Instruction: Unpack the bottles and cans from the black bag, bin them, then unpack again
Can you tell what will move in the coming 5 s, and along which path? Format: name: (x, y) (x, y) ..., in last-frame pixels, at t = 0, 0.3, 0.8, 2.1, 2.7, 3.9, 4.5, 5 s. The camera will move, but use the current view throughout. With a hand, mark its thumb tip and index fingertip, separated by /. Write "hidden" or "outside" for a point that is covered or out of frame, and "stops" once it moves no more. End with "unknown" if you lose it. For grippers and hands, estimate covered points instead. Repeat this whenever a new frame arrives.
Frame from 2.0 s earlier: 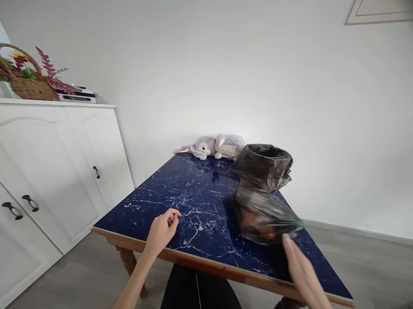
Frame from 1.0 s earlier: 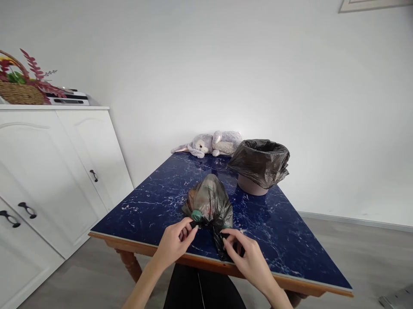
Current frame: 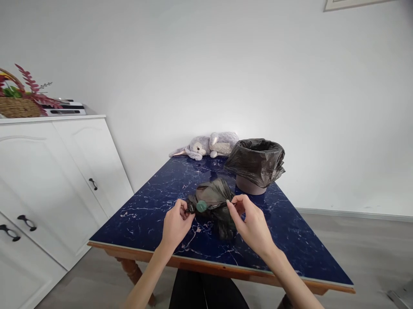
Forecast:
black plastic bag: (213, 206) (219, 209) (220, 209) (214, 215) (214, 223) (205, 221) (192, 228) (189, 228)
left hand: (192, 211)/(186, 212) (192, 214)/(188, 215) (220, 234)/(215, 216) (183, 219)/(184, 211) (198, 223)/(204, 217) (211, 234)/(210, 214) (157, 227)/(151, 217) (113, 167)/(105, 165)
right hand: (229, 205)/(232, 209) (235, 201)/(238, 204) (233, 237)/(235, 240) (248, 228)/(246, 233) (245, 215)/(244, 220) (212, 261)/(211, 266) (253, 227)/(250, 231) (247, 233)/(245, 238)

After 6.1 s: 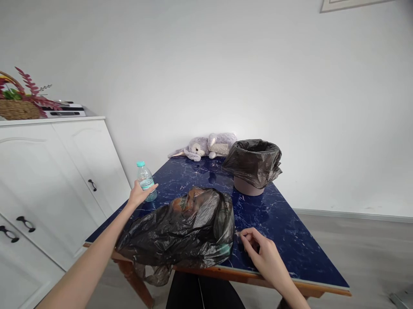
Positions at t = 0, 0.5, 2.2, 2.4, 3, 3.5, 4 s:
black plastic bag: (184, 229) (184, 229) (191, 241) (190, 241) (190, 230) stops
left hand: (158, 185)/(144, 180) (126, 238)/(127, 241) unknown

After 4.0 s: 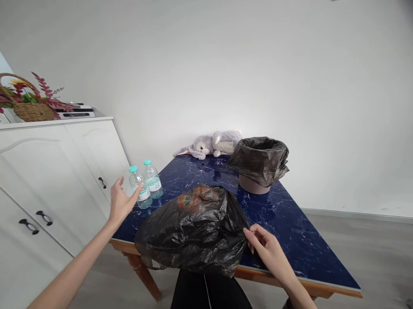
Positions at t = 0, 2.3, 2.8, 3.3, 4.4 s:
black plastic bag: (195, 229) (194, 236) (194, 235) (202, 234) (206, 230)
orange soda can: hidden (123, 214) (129, 208) stops
left hand: (141, 186)/(125, 178) (132, 211)/(122, 203) (132, 224)/(112, 210) (180, 249)/(178, 261) unknown

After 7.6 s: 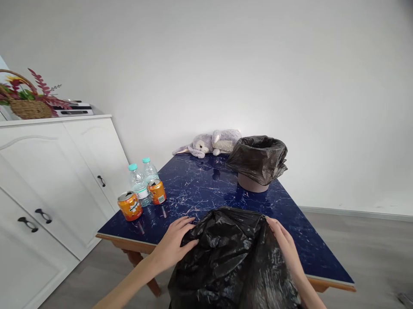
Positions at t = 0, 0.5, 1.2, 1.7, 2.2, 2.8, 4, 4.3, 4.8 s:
black plastic bag: (232, 257) (219, 255) (226, 238) (221, 227) (219, 229) (221, 226) (221, 217) (224, 216) (225, 217)
left hand: (198, 241)/(199, 230) (200, 212)/(203, 213) (187, 201)/(183, 200) (221, 216)/(222, 197) (200, 222)/(206, 208) (187, 230)/(193, 231) (199, 213)/(201, 201) (221, 212)/(225, 203) (227, 213)/(226, 200)
right hand: (268, 218)/(259, 222) (234, 210)/(229, 189) (257, 198)/(256, 193) (255, 206)/(263, 189) (240, 219)/(239, 204) (259, 270)/(248, 229) (244, 219)/(240, 207) stops

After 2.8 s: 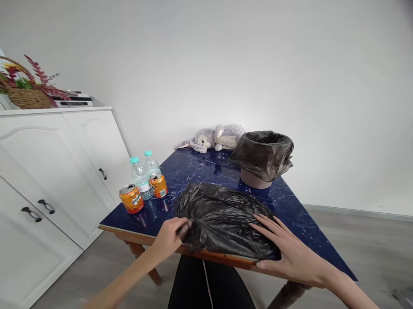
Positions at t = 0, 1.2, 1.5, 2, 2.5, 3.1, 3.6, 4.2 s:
black plastic bag: (223, 221) (223, 212) (226, 211) (227, 212) (223, 211) (228, 221) (222, 222) (206, 220)
left hand: (189, 224)/(194, 225) (201, 207)/(202, 196) (223, 207)/(227, 198) (229, 209)/(228, 195) (201, 203)/(203, 193) (233, 255)/(238, 230) (253, 259)/(253, 246) (216, 261)/(218, 241)
right hand: (261, 265)/(250, 225) (246, 215)/(242, 203) (245, 215)/(242, 202) (245, 215)/(241, 202) (244, 215)/(241, 202) (285, 241)/(275, 223) (253, 212)/(251, 207) (214, 214)/(207, 203)

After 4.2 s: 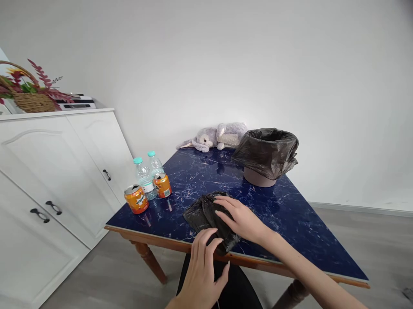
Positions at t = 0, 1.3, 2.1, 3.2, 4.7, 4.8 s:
black plastic bag: (211, 220) (214, 222) (210, 219) (211, 219) (240, 210) (241, 210)
left hand: (222, 260)/(224, 241) (196, 211)/(198, 197) (216, 237)/(216, 211) (185, 214)/(193, 206) (183, 211)/(184, 216) (183, 211)/(185, 216)
right hand: (218, 214)/(212, 203) (221, 209)/(224, 218) (223, 203)/(222, 200) (195, 239)/(194, 220) (213, 244)/(210, 221) (210, 242)/(209, 220)

